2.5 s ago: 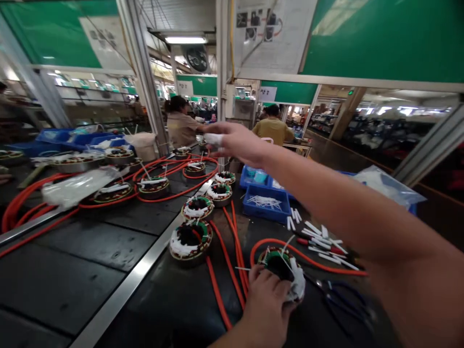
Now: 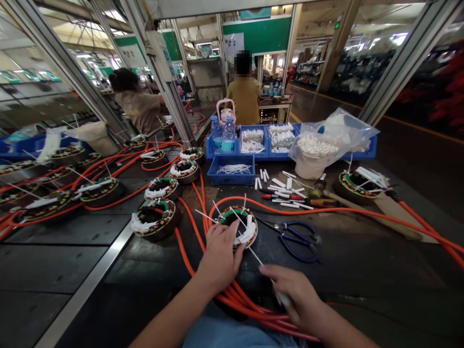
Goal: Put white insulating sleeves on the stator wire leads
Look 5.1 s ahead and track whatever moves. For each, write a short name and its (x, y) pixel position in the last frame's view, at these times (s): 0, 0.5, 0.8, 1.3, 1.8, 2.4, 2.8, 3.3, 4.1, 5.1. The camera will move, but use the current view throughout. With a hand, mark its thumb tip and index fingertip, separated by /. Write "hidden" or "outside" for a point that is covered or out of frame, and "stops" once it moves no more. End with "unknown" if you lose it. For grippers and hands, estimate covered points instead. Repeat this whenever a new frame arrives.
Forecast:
stator with white-wrapped winding: (237, 227) (237, 227) (236, 227) (233, 226) (232, 227) (234, 234) stops
blue-handled pliers: (292, 237) (292, 237) (292, 237) (292, 237) (292, 237) (288, 237) (307, 250) (273, 239) (288, 236) (258, 228)
thin white sleeve: (257, 257) (251, 248) hidden hidden hidden hidden hidden hidden hidden hidden
left hand: (241, 244)/(241, 222) (242, 242)/(251, 238) (240, 244)/(251, 237) (241, 245)/(243, 246) (245, 248)/(242, 247) (230, 255)/(232, 238) (237, 245)/(236, 237) (236, 231)/(233, 232) (217, 204)/(215, 190) (210, 213)/(215, 210)
right hand: (280, 294)/(269, 288) (253, 258)/(258, 250) (247, 245)/(252, 242) (241, 227)/(245, 229) (240, 229)/(242, 233) (314, 251)/(290, 229) (299, 256)/(285, 237) (278, 232)/(273, 232) (282, 226)/(275, 217) (255, 217)/(250, 216)

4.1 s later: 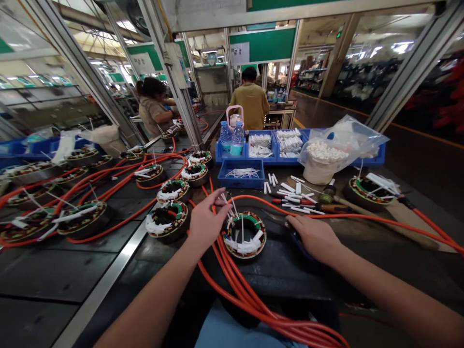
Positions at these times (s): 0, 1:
blue-handled pliers: (301, 240) (269, 232)
left hand: (232, 206)/(230, 193) (225, 215)/(230, 212)
right hand: (295, 230)/(287, 221) (268, 220)/(262, 219)

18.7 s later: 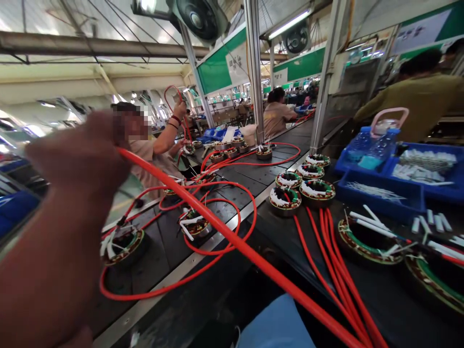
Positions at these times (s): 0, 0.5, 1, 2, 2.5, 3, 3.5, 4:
stator with white-sleeved leads: (370, 240) (370, 240) (370, 240) (372, 246) (375, 245) (376, 246) stops

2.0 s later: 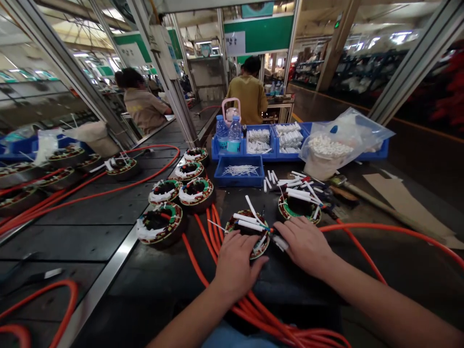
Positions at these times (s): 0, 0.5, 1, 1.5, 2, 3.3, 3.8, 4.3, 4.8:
orange power cable: (392, 229) (392, 229) (392, 229) (392, 229) (392, 229) (392, 229) (392, 229) (402, 265) (426, 280)
left hand: (263, 257)/(262, 240) (265, 250)/(264, 240) (267, 251)/(270, 242) (269, 248)/(274, 236) (269, 251)/(277, 239) (249, 261)/(251, 240) unknown
right hand: (281, 237)/(273, 226) (280, 217)/(266, 208) (275, 219)/(271, 222) (337, 161)/(334, 148) (347, 156)/(339, 151) (340, 321)/(336, 314) (344, 323)/(341, 318) (346, 326)/(342, 321) (338, 323)/(334, 316)

